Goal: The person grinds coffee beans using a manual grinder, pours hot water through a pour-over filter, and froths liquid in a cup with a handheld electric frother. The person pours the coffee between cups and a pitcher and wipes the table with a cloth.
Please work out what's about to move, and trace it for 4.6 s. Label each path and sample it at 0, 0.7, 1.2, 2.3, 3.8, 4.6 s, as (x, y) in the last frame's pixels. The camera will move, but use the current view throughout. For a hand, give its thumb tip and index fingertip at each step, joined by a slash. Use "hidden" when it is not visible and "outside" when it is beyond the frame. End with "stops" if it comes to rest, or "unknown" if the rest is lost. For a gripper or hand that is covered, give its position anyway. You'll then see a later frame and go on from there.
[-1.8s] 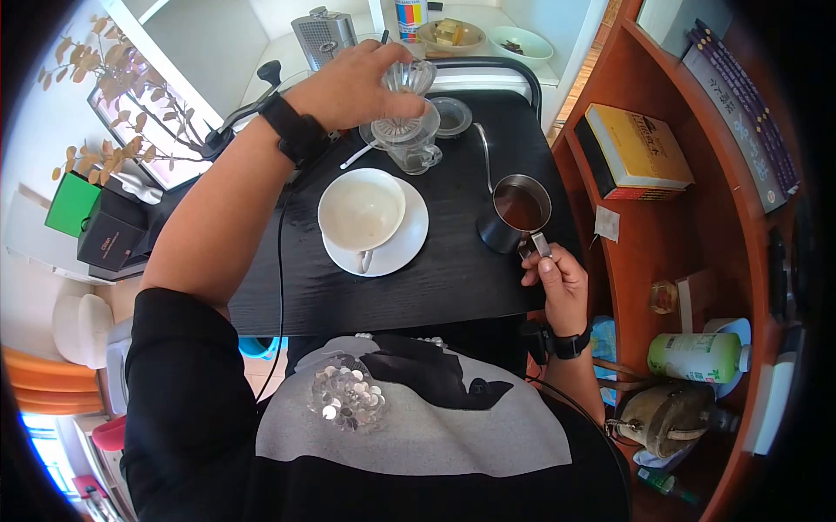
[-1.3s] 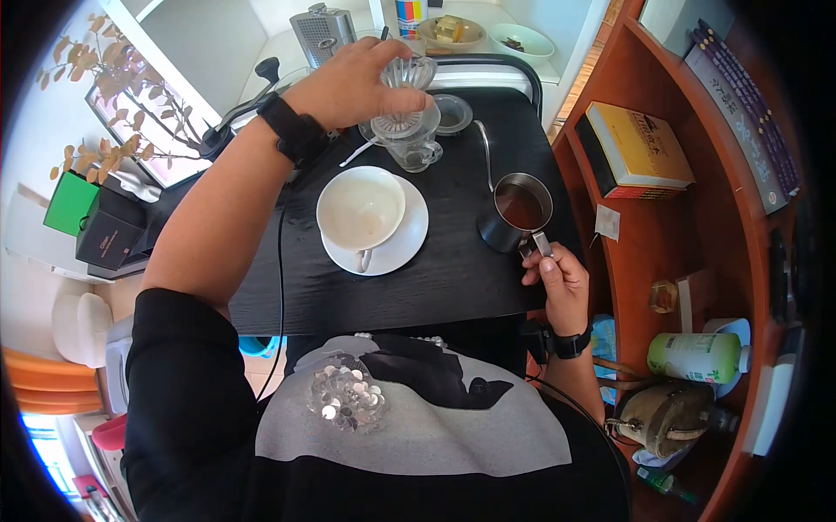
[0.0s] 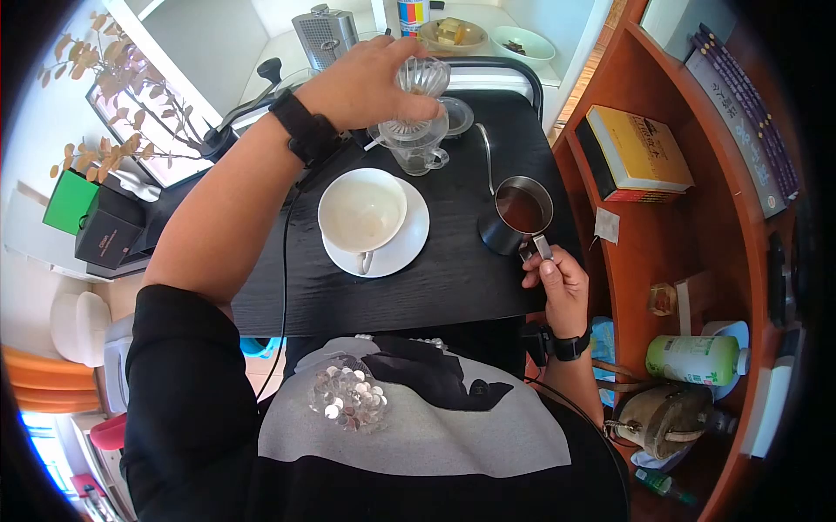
left hand: (438, 111)/(421, 54) (438, 108)/(427, 54) (444, 116)/(433, 59) (440, 114)/(425, 52) (447, 116)/(428, 51) (288, 143)/(302, 134)

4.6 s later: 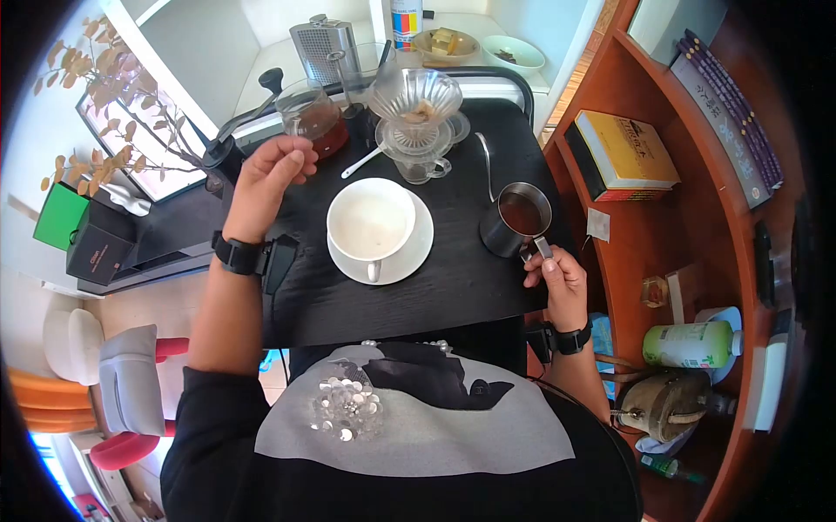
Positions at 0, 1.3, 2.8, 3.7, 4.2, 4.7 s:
stainless steel gooseneck kettle: (516, 221) (553, 212) (555, 127) (552, 88) (565, 84) (565, 80)
left hand: (296, 153)/(309, 144) (306, 184)/(317, 185) stops
right hand: (545, 261)/(534, 267) (623, 246)/(601, 273) (628, 76)/(630, 128) (618, 20)/(630, 78) (633, 20)/(648, 80) (630, 14)/(649, 75)

